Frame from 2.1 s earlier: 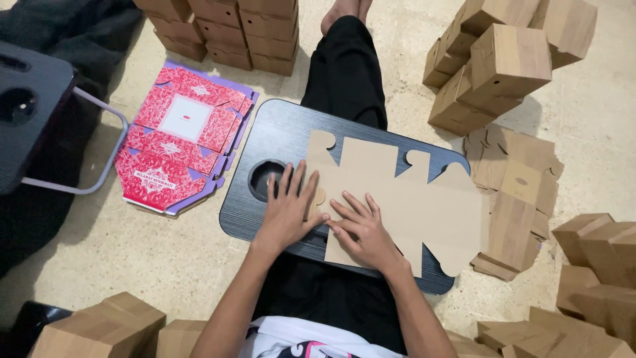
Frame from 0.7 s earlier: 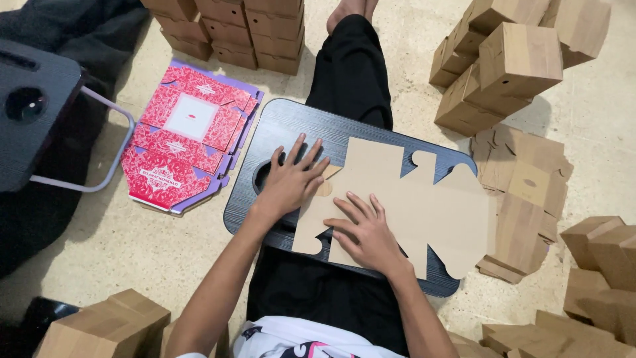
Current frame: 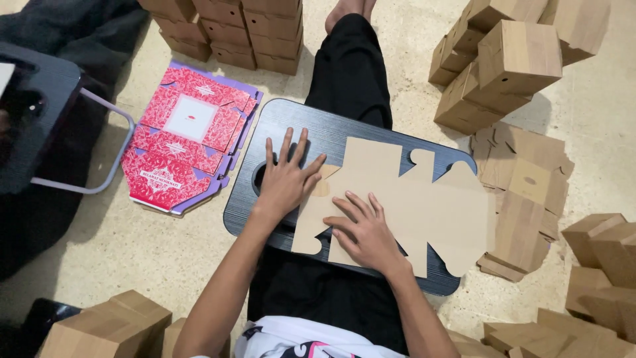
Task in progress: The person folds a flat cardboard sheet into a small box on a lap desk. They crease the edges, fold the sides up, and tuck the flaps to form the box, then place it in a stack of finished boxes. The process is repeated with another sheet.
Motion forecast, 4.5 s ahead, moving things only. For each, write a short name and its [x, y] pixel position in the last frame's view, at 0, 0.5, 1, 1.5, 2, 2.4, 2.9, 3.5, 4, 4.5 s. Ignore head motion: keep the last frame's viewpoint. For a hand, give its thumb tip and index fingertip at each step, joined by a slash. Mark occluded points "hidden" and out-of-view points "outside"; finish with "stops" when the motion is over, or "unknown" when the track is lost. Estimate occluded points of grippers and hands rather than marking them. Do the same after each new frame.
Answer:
brown cardboard box folded from a sheet: [388, 207] [392, 206] [387, 205] [389, 198] [387, 200] [386, 194] stops
left hand: [323, 174]/[327, 157] [352, 196]/[367, 168] [342, 184]/[343, 167] [369, 250]/[378, 200] [350, 256]/[364, 233] [366, 227]/[364, 227] [364, 218]/[370, 215] stops
right hand: [331, 231]/[325, 222] [330, 231]/[334, 226] [336, 229]/[326, 222] [398, 207]/[378, 195] [442, 263]/[422, 240] [431, 256]/[417, 238] [427, 242]/[425, 231] [416, 233]/[415, 215] [414, 232]/[418, 216] [397, 227]/[394, 214]

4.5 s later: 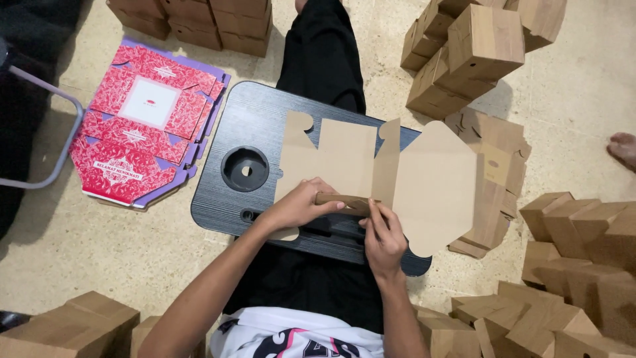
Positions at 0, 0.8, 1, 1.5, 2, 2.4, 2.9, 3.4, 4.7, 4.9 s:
brown cardboard box folded from a sheet: [368, 179] [366, 176] [367, 174] [368, 175] [369, 175] [367, 173] [368, 170] [371, 171] [351, 182] [349, 189]
left hand: [344, 208]/[344, 200] [338, 213]/[333, 210] [340, 208]/[339, 202] [347, 207]/[352, 203] [288, 251]/[295, 185] [291, 208]/[294, 207] [318, 198]/[318, 196] [328, 196]/[335, 195] [345, 224]/[342, 219] [346, 224]/[344, 225]
right hand: [375, 214]/[372, 200] [366, 213]/[356, 194] [371, 211]/[352, 196] [369, 212]/[362, 197] [368, 202]/[360, 199] [367, 200]/[358, 193] [358, 204]/[346, 192] [357, 205]/[342, 194] [390, 187]/[375, 176] [375, 185]/[369, 175]

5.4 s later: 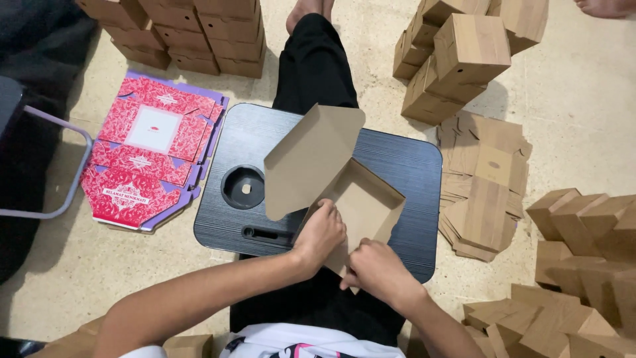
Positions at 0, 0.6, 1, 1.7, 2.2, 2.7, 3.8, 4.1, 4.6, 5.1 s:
brown cardboard box folded from a sheet: [343, 197] [339, 197] [338, 194] [328, 182] [340, 183] [343, 177] [346, 173] [347, 171] [344, 172] [349, 171]
left hand: [329, 233]/[332, 220] [324, 235]/[328, 219] [318, 254]/[333, 223] [327, 233]/[343, 215] [332, 220]/[346, 215] [333, 215]/[341, 211] [341, 209]/[347, 203] [343, 209]/[351, 202] [340, 212]/[347, 209] [352, 205]/[356, 202]
right hand: [342, 289]/[362, 277] [357, 273]/[349, 227] [358, 255]/[352, 235] [405, 259]/[373, 251] [374, 251]/[369, 240] [384, 219]/[385, 214] [378, 216]/[368, 203] [384, 218]/[369, 206] [384, 224]/[365, 219] [374, 209]/[370, 194]

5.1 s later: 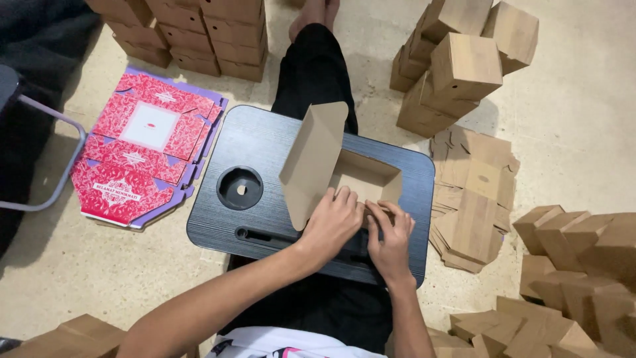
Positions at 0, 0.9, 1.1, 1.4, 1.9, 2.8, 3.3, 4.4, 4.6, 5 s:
brown cardboard box folded from a sheet: [348, 177] [349, 182] [350, 182] [348, 183] [349, 183] [347, 185] [346, 189] [340, 190] [342, 190] [352, 185]
left hand: [349, 211]/[353, 208] [346, 224]/[356, 212] [348, 223]/[357, 212] [350, 222]/[357, 213] [349, 219]/[357, 210] [358, 239]/[369, 214] [296, 257]/[330, 234] [337, 234]/[341, 219] [336, 231]/[345, 214] [322, 200]/[318, 173]
right hand: [371, 216]/[367, 200] [378, 210]/[378, 208] [374, 208]/[375, 208] [378, 207]/[379, 207] [373, 209]/[374, 210] [373, 215]/[366, 215] [372, 220]/[365, 216] [355, 229]/[349, 228] [351, 230]/[345, 219] [345, 242]/[338, 233]

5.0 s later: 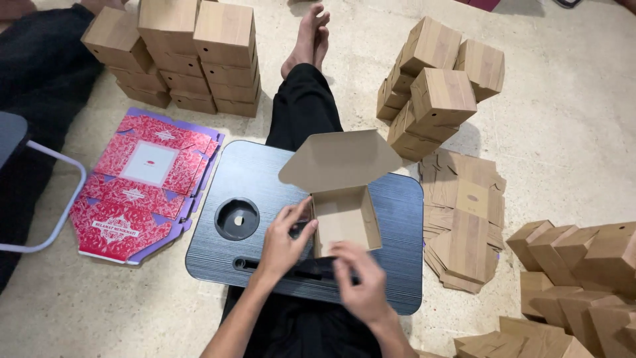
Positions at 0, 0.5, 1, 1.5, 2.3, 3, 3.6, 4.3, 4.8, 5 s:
brown cardboard box folded from a sheet: [343, 207] [334, 201] [347, 211] [351, 216] [353, 214] [350, 211] [350, 209] [348, 213] [348, 216] [354, 219]
left hand: [315, 222]/[311, 197] [298, 174]/[281, 151] [317, 216]/[311, 186] [313, 238]/[317, 206] [325, 241]/[324, 207] [322, 236]/[327, 223] [318, 208]/[315, 184] [327, 217]/[314, 185] [321, 218]/[302, 190] [329, 228]/[310, 199]
right hand: [338, 261]/[331, 253] [402, 189]/[412, 166] [394, 214]/[404, 185] [378, 241]/[384, 213] [374, 241]/[382, 222] [370, 241]/[371, 233] [377, 207]/[383, 183] [387, 211]/[380, 185] [372, 241]/[375, 216] [381, 241]/[378, 221]

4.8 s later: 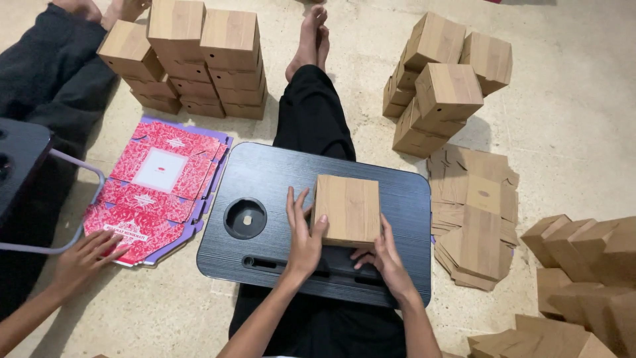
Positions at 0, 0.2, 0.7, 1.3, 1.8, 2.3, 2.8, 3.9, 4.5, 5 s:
brown cardboard box folded from a sheet: [347, 211] [353, 213] [346, 213] [341, 211] [449, 83] [471, 65] [464, 67] stops
flat brown cardboard sheet: [479, 214] [479, 214] [479, 214] [479, 214] [479, 214] [479, 214] [479, 214] [479, 214] [463, 209] [456, 211]
left hand: [324, 215]/[306, 189] [332, 225]/[313, 197] [325, 233]/[306, 203] [327, 238]/[307, 205] [321, 233]/[327, 218] [329, 241]/[337, 237] stops
right hand: [376, 237]/[379, 213] [385, 238]/[383, 217] [382, 238]/[379, 221] [377, 237]/[373, 221] [507, 113]/[478, 113] [511, 77]/[506, 95] [510, 81]/[503, 91] [437, 250]/[448, 220] [440, 242]/[446, 230] [457, 235]/[456, 230]

